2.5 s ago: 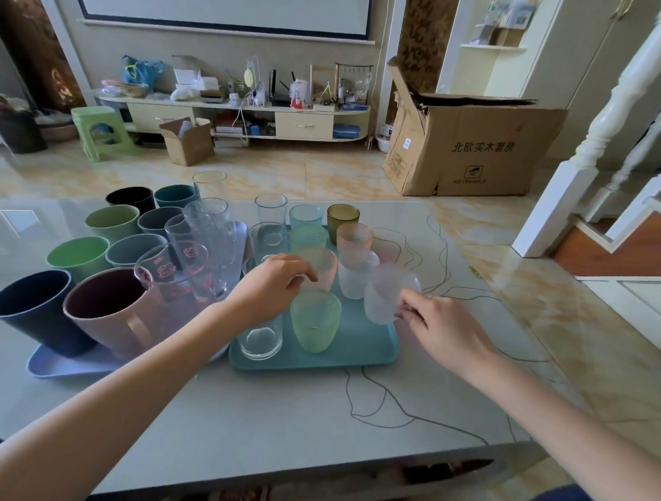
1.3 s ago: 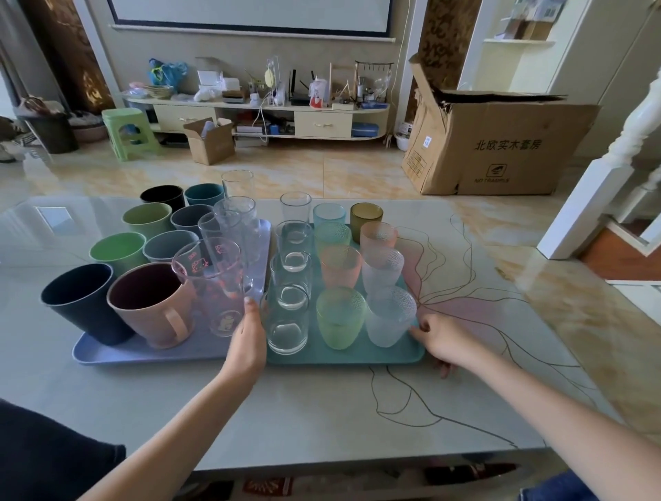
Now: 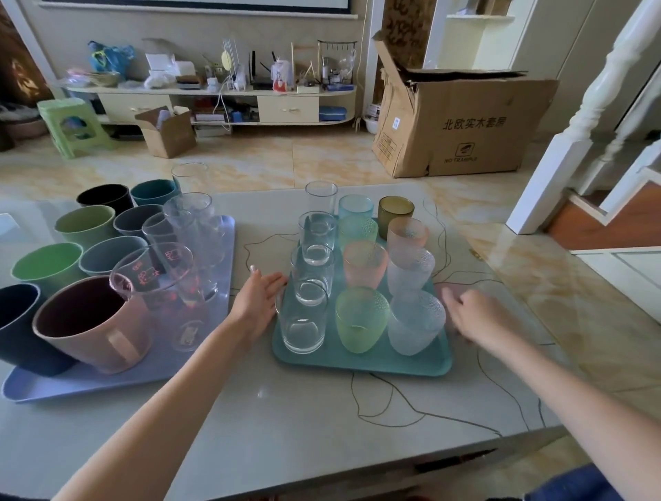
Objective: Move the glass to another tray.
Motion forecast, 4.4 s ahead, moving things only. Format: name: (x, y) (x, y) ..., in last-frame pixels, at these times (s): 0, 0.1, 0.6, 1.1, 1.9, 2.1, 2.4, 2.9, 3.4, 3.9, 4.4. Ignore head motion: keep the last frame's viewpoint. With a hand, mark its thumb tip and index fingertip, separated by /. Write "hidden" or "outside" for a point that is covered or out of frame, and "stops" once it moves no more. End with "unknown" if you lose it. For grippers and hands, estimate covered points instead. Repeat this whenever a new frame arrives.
short clear glass: (311, 277) (311, 277) (311, 277) (311, 277) (311, 277) (311, 277) (311, 277) (312, 274) (316, 268) (319, 265) (321, 263)
left hand: (256, 267)/(281, 276) (258, 259)/(279, 267) (281, 208)/(295, 208) (295, 199)/(318, 206) (298, 198)/(323, 206) (299, 197)/(323, 206) (294, 200)/(320, 208) (307, 247)/(292, 252) (303, 249)/(291, 251) (309, 242)/(300, 251) (310, 240)/(307, 243)
right hand: (447, 287)/(462, 325) (462, 258)/(454, 289) (451, 205)/(434, 208) (425, 192)/(395, 195) (428, 197)/(398, 199) (430, 200)/(399, 201) (424, 192)/(399, 198) (447, 221)/(413, 220) (444, 224)/(410, 223) (447, 225)/(414, 224) (450, 235)/(412, 231)

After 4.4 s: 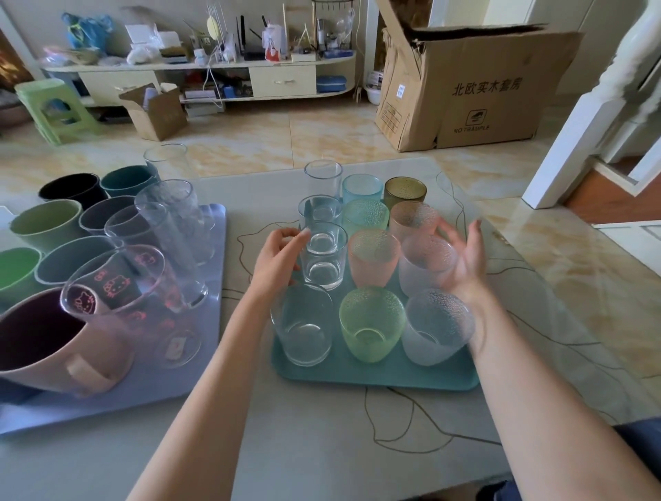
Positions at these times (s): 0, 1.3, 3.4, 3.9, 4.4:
frosted white textured cup: (436, 327) (436, 327) hidden hidden (433, 306)
green textured cup: (371, 323) (371, 323) hidden hidden (369, 307)
short clear glass: (323, 255) (309, 262) stops
short clear glass: (304, 325) (316, 316) hidden hidden (308, 310)
left hand: (309, 232)/(307, 235) (291, 304)/(297, 290) unknown
right hand: (474, 218)/(429, 215) (475, 232)/(433, 228) unknown

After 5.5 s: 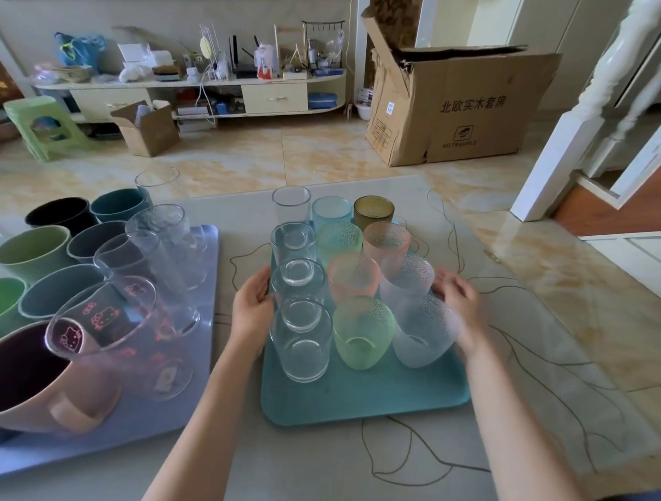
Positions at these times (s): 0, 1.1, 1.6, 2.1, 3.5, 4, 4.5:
teal tray: (353, 322) (353, 322) (353, 322) (353, 322) (360, 299) (369, 268) (369, 268)
frosted white textured cup: (424, 331) (424, 330) (423, 329) (423, 329) (425, 316) stops
short clear glass: (302, 339) (302, 339) (302, 340) (309, 325) stops
left hand: (282, 301)/(278, 272) (280, 328)/(265, 289) (292, 318)/(284, 287) (293, 332)/(255, 286) (262, 351)/(243, 307) (248, 332)/(244, 269) outside
right hand: (441, 275)/(433, 270) (476, 320)/(454, 297) (470, 316)/(445, 307) (467, 315)/(443, 304) (462, 356)/(445, 323) (475, 353)/(469, 309) (289, 262)/(266, 228)

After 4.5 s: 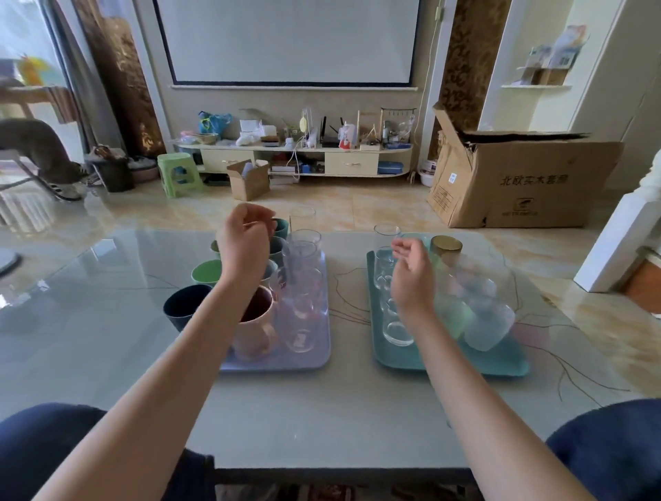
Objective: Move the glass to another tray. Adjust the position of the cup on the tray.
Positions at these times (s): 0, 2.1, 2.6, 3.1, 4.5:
dark blue cup: (186, 308) (186, 308) (186, 308) (186, 308) (199, 321)

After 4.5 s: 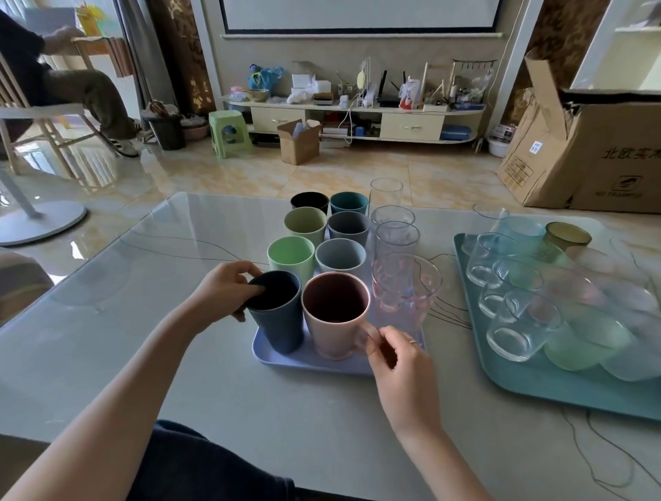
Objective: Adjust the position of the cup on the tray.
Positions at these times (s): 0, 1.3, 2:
left hand: (261, 287)/(263, 286) (252, 294)/(260, 299) (249, 333)/(255, 329)
right hand: (367, 337)/(379, 358) (451, 342)/(444, 353) (422, 344)/(430, 357)

